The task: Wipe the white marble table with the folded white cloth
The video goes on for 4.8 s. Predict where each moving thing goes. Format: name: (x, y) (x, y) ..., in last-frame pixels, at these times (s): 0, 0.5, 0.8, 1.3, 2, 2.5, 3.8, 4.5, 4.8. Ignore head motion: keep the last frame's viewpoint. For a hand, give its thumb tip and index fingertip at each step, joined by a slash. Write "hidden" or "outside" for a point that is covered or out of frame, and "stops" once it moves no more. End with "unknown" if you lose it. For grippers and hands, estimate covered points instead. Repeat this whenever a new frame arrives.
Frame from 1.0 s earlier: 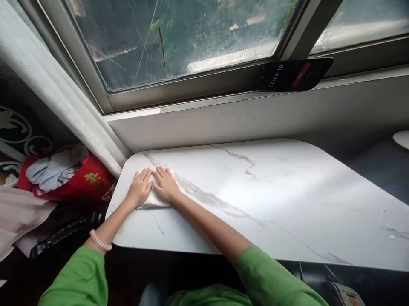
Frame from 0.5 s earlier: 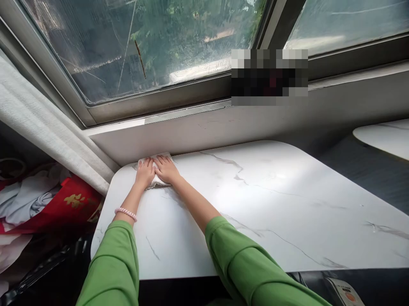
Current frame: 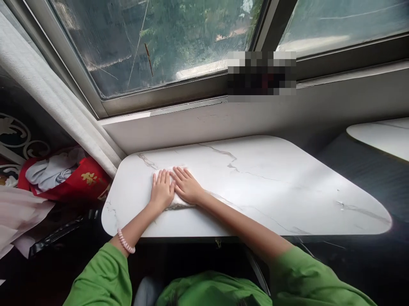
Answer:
folded white cloth: (173, 189) (199, 221) (191, 189) (187, 157) (224, 206) (223, 184) (268, 203) (259, 181) (244, 155)
left hand: (172, 181)/(168, 172) (203, 214)/(194, 196) (191, 180)/(188, 171) (186, 149)/(186, 146) (228, 194)/(219, 179) (227, 175)/(220, 165) (283, 201)/(263, 181) (260, 174)/(256, 161) (245, 148)/(241, 141)
right hand: (173, 183)/(170, 172) (200, 215)/(193, 195) (191, 183)/(188, 171) (187, 152)/(186, 145) (225, 197)/(218, 178) (225, 178)/(218, 165) (273, 203)/(266, 180) (263, 174)/(252, 159) (247, 148)/(239, 141)

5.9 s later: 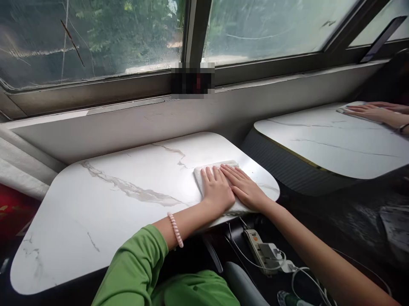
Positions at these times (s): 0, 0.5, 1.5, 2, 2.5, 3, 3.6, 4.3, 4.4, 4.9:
folded white cloth: (225, 187) (243, 189) (218, 141) (255, 176) (251, 185) (200, 148) (196, 146) (212, 193) (209, 201) (196, 186)
left hand: (229, 186)/(220, 169) (247, 186)/(237, 169) (220, 137)/(216, 131) (258, 172)/(252, 160) (257, 180)/(249, 167) (201, 143)/(198, 136) (195, 141)/(194, 135) (215, 188)/(209, 173) (214, 195)/(208, 179) (197, 181)/(193, 168)
right hand: (229, 185)/(221, 167) (246, 186)/(235, 167) (222, 138)/(214, 131) (260, 175)/(253, 158) (257, 182)/(247, 163) (202, 144)/(197, 137) (198, 143)/(193, 135) (214, 190)/(207, 171) (213, 197)/(207, 177) (198, 182)/(189, 167)

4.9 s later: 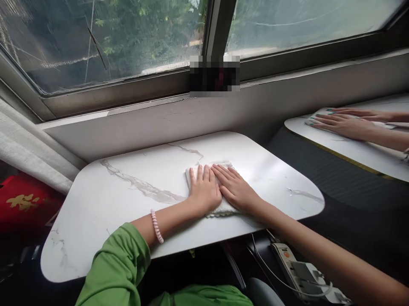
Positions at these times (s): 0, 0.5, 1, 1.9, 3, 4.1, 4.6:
folded white cloth: (215, 188) (188, 150) (192, 167) (191, 207) (164, 162) (155, 204) (137, 165)
left hand: (218, 183)/(212, 168) (187, 145)/(188, 139) (191, 162)/(190, 152) (188, 198)/(189, 182) (161, 156)/(162, 149) (151, 195)/(151, 182) (132, 159)/(136, 152)
right hand: (219, 183)/(208, 167) (190, 146)/(187, 138) (194, 163)/(191, 152) (192, 198)/(186, 181) (164, 158)/(162, 149) (154, 196)/(152, 180) (136, 159)/(136, 151)

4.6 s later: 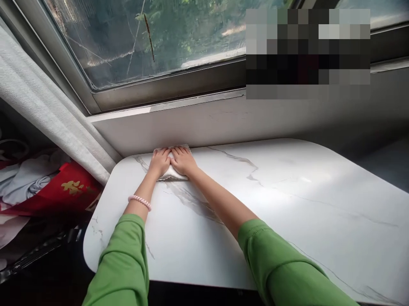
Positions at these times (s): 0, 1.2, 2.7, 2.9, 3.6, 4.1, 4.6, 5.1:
folded white cloth: (171, 164) (165, 254) (123, 189) (117, 221) (117, 221) (134, 171) (135, 176) (166, 256)
left hand: (168, 157)/(171, 150) (158, 237)/(162, 215) (123, 180)/(128, 171) (113, 208)/(120, 194) (115, 208)/(120, 193) (132, 164)/(134, 157) (133, 170)/(135, 162) (160, 241)/(161, 216)
right hand: (172, 158)/(172, 149) (165, 248)/(158, 216) (122, 184)/(127, 171) (113, 216)/(119, 195) (115, 214)/(121, 193) (131, 166)/(135, 156) (134, 172)/(135, 161) (164, 251)/(158, 221)

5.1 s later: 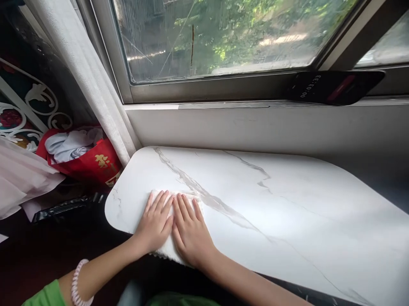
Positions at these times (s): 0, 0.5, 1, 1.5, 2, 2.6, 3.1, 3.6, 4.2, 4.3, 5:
folded white cloth: (173, 226) (173, 182) (179, 157) (204, 195) (222, 224) (211, 159) (230, 177) (289, 250) (264, 175) (262, 170) (265, 169)
left hand: (170, 214)/(174, 196) (173, 174)/(175, 165) (179, 150)/(181, 145) (205, 187)/(204, 174) (224, 212)/(222, 193) (211, 151)/(212, 146) (230, 171)/(226, 161) (298, 246)/(280, 212) (265, 167)/(260, 158) (262, 162)/(259, 153) (265, 162)/(263, 152)
right hand: (173, 222)/(171, 199) (173, 178)/(175, 165) (181, 153)/(182, 145) (206, 193)/(203, 175) (224, 220)/(219, 195) (214, 154)/(213, 146) (231, 175)/(225, 162) (296, 248)/(293, 219) (266, 170)/(260, 159) (264, 164)/(258, 154) (267, 165)/(263, 153)

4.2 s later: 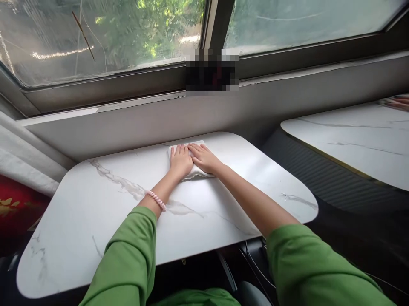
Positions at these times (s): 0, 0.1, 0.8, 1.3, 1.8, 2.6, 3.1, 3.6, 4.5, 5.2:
folded white cloth: (192, 161) (190, 157) (192, 155) (235, 195) (234, 184) (209, 145) (279, 189) (261, 169) (236, 145) (274, 197)
left hand: (189, 155)/(186, 147) (187, 151)/(185, 143) (189, 150)/(187, 142) (238, 190)/(229, 172) (234, 176)/(227, 163) (209, 140)/(206, 135) (287, 182)/(270, 166) (264, 160)/(254, 149) (238, 140)/(232, 133) (283, 190)/(269, 173)
right hand: (192, 157)/(187, 147) (189, 152)/(185, 144) (192, 151)/(188, 142) (238, 190)/(229, 171) (235, 177)/(225, 161) (211, 142)/(205, 135) (286, 186)/(274, 167) (263, 162)/(252, 149) (239, 141)/(231, 133) (282, 191)/(271, 169)

